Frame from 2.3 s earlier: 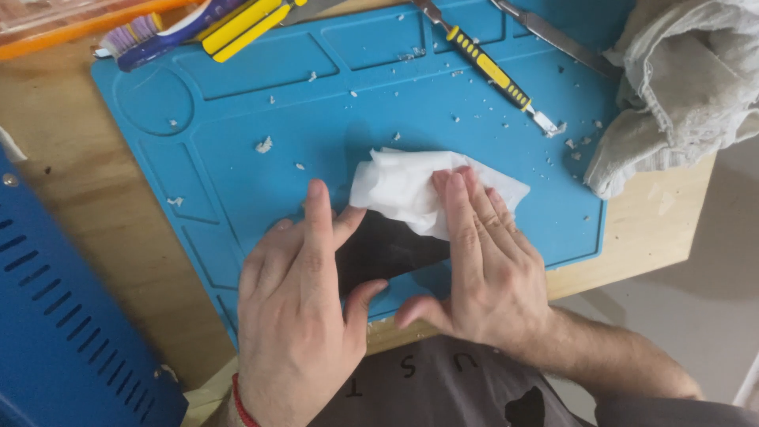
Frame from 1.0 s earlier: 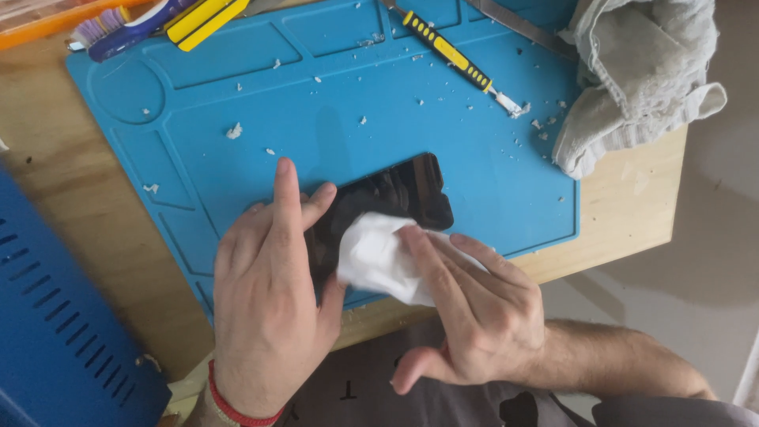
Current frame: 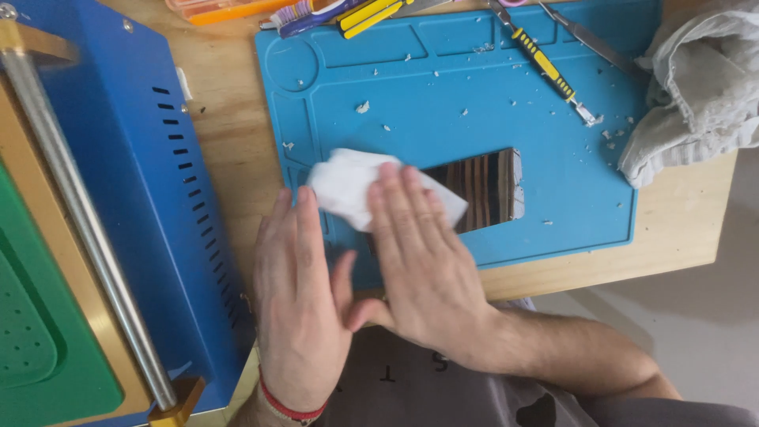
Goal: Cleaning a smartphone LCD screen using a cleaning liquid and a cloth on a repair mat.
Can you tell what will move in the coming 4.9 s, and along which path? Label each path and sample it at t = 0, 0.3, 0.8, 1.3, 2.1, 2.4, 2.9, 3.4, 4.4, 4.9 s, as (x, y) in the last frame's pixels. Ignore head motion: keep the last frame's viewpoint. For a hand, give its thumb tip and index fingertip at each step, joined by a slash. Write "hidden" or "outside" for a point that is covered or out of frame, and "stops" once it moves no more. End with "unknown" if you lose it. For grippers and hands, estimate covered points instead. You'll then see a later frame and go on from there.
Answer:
white cleaning wipe: (370, 190) (485, 150) (367, 257) (360, 226) (560, 140) (372, 198) (376, 204) (529, 270) (533, 263) (520, 348)
left hand: (350, 249)/(295, 194) (356, 268)/(341, 225) (381, 266)/(316, 185) (378, 257)/(318, 179) (397, 245)/(316, 175) (385, 252)/(316, 182) (386, 249)/(324, 179) (464, 366)/(425, 267) (510, 284)/(499, 278) (516, 323)/(523, 305)
right hand: (347, 336)/(380, 191) (444, 260)/(459, 168) (379, 266)/(364, 246) (388, 243)/(374, 220) (528, 185)/(522, 163) (382, 233)/(370, 210) (399, 242)/(401, 211) (570, 296)/(548, 276) (543, 297)/(521, 254) outside

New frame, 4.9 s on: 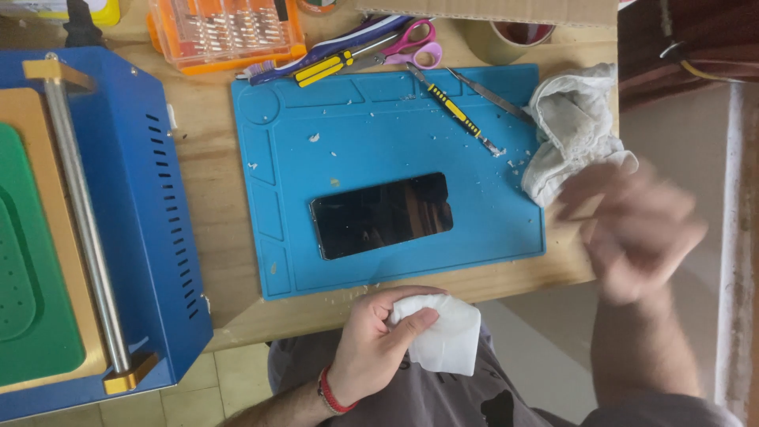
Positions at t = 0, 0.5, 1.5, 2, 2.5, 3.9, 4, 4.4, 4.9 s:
white cleaning wipe: (441, 332) (393, 244) (458, 283) (445, 301) (488, 230) (408, 232) (392, 235) (418, 205) (427, 217)
cleaning liquid bottle with pink and white label: hidden (670, 63) (680, 43) (583, 37) stops
left hand: (435, 309)/(445, 298) (368, 250)/(368, 239) (430, 271)/(441, 257) (418, 293)/(429, 285) (419, 260)/(402, 230) (358, 247)/(339, 169) (358, 245)/(341, 167) (359, 247)/(340, 168) (361, 242)/(358, 172)
right hand: (587, 229)/(597, 236) (694, 114)/(714, 79) outside/(745, 13) (580, 199)/(570, 137) (487, 238)/(497, 243) (424, 238)/(411, 237) (411, 238)/(400, 237) (429, 209)/(414, 209) (453, 219)/(421, 225)

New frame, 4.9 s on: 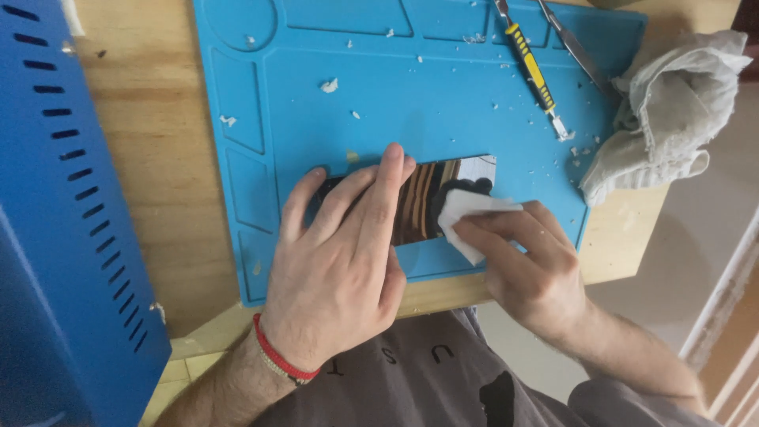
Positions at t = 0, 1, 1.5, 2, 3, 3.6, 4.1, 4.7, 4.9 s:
white cleaning wipe: (470, 219) (495, 158) (518, 153) (498, 188) (501, 200) (464, 183) (449, 196) (542, 263) (356, 227)
left hand: (388, 254)/(404, 163) (432, 226)/(424, 170) (430, 230)/(423, 172) (429, 232)/(423, 174) (430, 235)/(423, 174) (425, 237)/(422, 175) (420, 254)/(421, 166) (400, 274)/(401, 175) (334, 267)/(276, 169)
right hand: (505, 227)/(462, 228) (480, 169)/(477, 170) (514, 159)/(504, 167) (542, 201)/(491, 179) (546, 197)/(490, 194) (487, 202)/(452, 207) (482, 207)/(444, 210) (536, 291)/(513, 274) (358, 260)/(353, 237)

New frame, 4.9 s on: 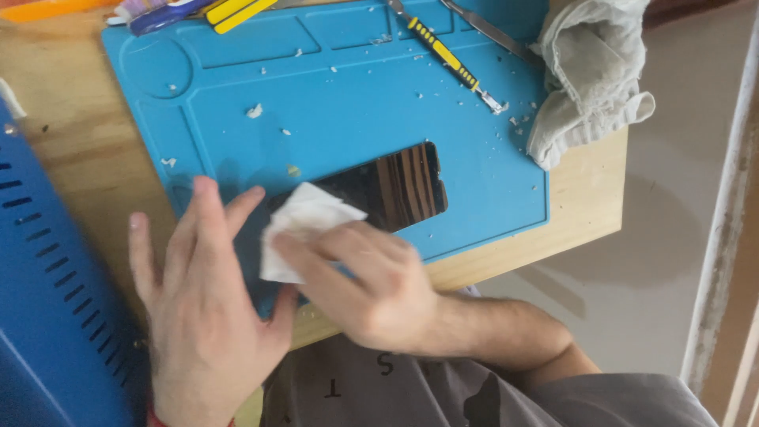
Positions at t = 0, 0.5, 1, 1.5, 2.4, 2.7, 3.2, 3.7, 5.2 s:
white cleaning wipe: (304, 228) (408, 161) (377, 228) (480, 166) (436, 208) (447, 195) (518, 126) (292, 214) (304, 223)
left hand: (298, 271)/(209, 188) (309, 266)/(200, 175) (309, 266)/(211, 177) (427, 254)/(382, 157) (398, 202)/(385, 125) (411, 190)/(397, 126) (423, 232)/(390, 127) (299, 268)/(191, 183) (291, 267)/(192, 182)
right hand: (312, 258)/(301, 237) (407, 178)/(400, 149) (381, 228)/(390, 210) (486, 188)/(480, 180) (483, 214)/(461, 199) (487, 228)/(470, 203) (528, 161)/(534, 146) (288, 225)/(283, 200) (329, 235)/(307, 215)

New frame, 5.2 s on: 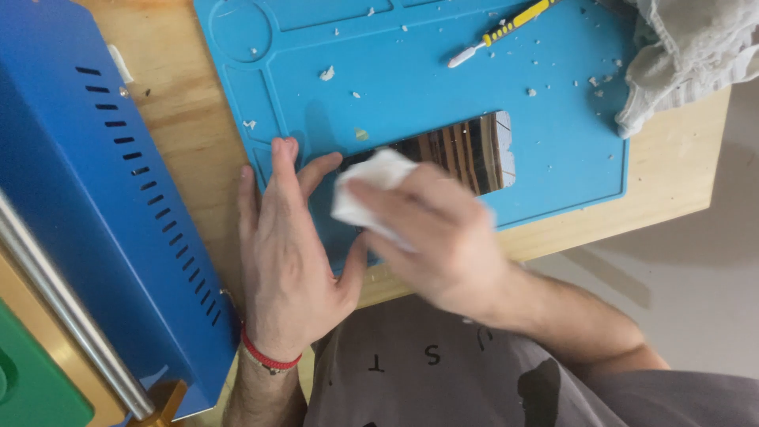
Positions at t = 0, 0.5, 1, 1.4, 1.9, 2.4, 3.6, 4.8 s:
white cleaning wipe: (372, 192) (591, 200) (477, 318) (510, 259) (349, 187) (340, 184) (365, 171) (373, 226)
left hand: (359, 234)/(279, 149) (381, 256)/(305, 171) (462, 329)/(449, 308) (448, 302)/(452, 269) (440, 297)/(420, 237) (426, 278)/(419, 229) (316, 261)/(264, 182) (337, 231)/(300, 173)
right hand: (394, 205)/(376, 183) (603, 208)/(590, 191) (464, 310)/(453, 288) (476, 250)/(468, 228) (381, 201)/(343, 186) (368, 180)/(330, 176) (408, 177)/(374, 174) (381, 219)/(359, 229)

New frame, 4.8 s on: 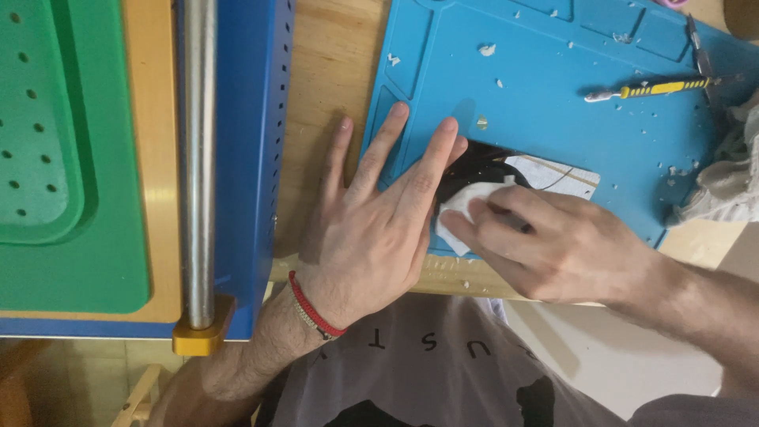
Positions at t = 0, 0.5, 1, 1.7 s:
white cleaning wipe: (468, 213) (451, 213) (493, 219) (513, 165)
left hand: (427, 204)/(451, 131) (416, 195)/(453, 131) (428, 197)/(457, 129) (461, 207)/(456, 122)
right hand: (479, 210)/(453, 211) (461, 211)/(441, 208) (524, 223)/(491, 212) (504, 202)/(519, 162)

